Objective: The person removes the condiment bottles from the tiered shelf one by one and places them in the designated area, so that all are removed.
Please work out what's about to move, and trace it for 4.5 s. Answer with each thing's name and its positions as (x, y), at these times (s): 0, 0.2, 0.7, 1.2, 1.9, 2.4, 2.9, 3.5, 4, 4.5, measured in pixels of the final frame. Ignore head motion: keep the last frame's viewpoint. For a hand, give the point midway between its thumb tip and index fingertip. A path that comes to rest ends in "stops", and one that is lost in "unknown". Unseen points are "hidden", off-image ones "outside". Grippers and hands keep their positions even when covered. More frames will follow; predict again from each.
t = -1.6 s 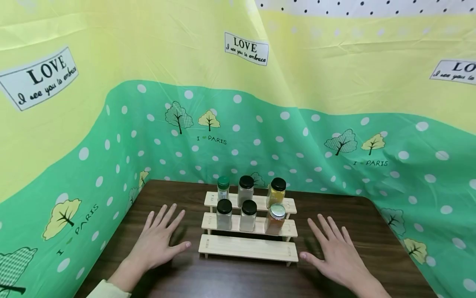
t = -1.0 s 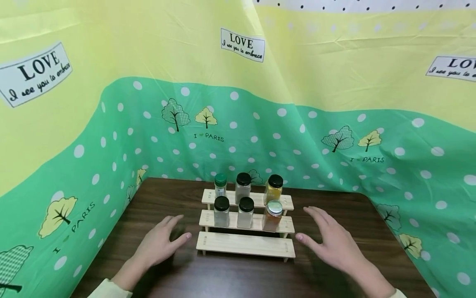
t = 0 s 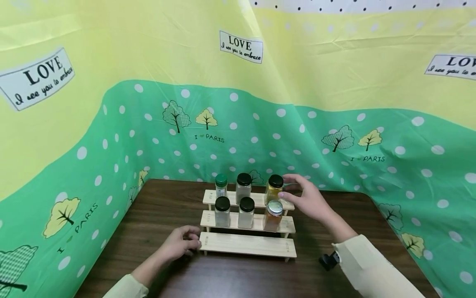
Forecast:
black-lidded jar of yellow spice: (274, 188) (274, 188) (274, 188) (274, 188) (296, 191) (307, 200) (309, 213) (308, 219) stops
right hand: (289, 185) (285, 185) (283, 187) (284, 187) (308, 187) (320, 195) (320, 209) (320, 215) (321, 216) (322, 204)

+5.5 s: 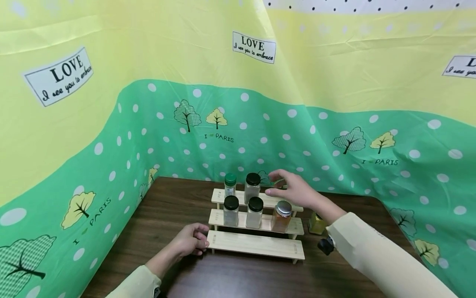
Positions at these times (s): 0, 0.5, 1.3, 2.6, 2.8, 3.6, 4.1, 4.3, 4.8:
black-lidded jar of gray powder: (252, 187) (252, 187) (252, 187) (271, 179) (282, 179) (327, 189) (347, 203) (346, 209) (340, 221)
right hand: (275, 185) (263, 184) (262, 185) (283, 176) (295, 175) (341, 185) (362, 199) (362, 206) (355, 217)

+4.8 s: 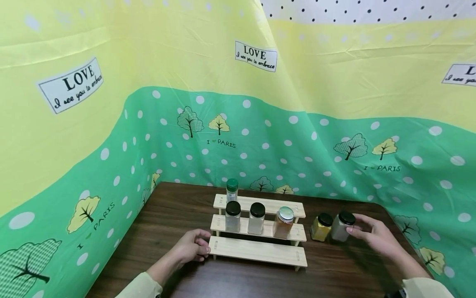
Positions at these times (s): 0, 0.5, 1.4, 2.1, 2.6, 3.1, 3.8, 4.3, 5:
right hand: (357, 223) (354, 229) (354, 229) (346, 201) (304, 180) (264, 180) (241, 189) (239, 190) (243, 194)

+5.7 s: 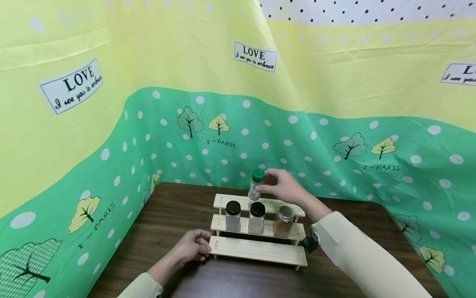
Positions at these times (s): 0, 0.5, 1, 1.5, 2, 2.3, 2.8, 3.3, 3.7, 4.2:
green-capped spice bottle: (256, 185) (284, 185) (315, 191) (353, 203) (370, 218) (362, 228) (358, 234) stops
right hand: (266, 188) (294, 186) (326, 193) (365, 207) (382, 219) (374, 228) (369, 234) (368, 236) (370, 234) (373, 221)

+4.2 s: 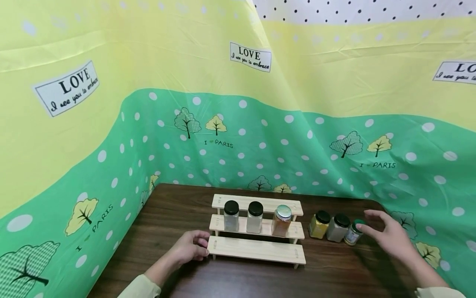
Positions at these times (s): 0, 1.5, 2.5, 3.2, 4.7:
silver-lidded jar of orange spice: (281, 221) (281, 221) (281, 222) (284, 220) (321, 244)
right hand: (370, 218) (297, 215) (292, 220) (296, 219) (336, 241)

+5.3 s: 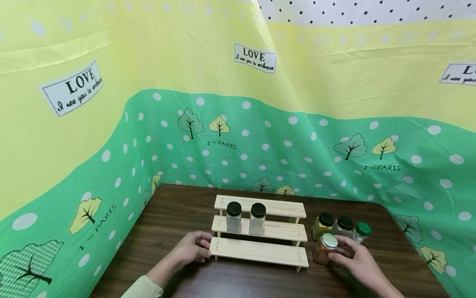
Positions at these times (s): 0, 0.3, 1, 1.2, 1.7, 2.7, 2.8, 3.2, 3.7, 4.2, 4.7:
black-lidded jar of white powder: (257, 219) (257, 219) (257, 219) (257, 219) (257, 219) (257, 219) (257, 219) (257, 219) (257, 220) (259, 219) (277, 219)
right hand: (339, 246) (339, 246) (336, 237) (332, 228) (298, 217) (268, 217) (268, 217) (267, 216) (266, 218) (269, 216) (290, 214)

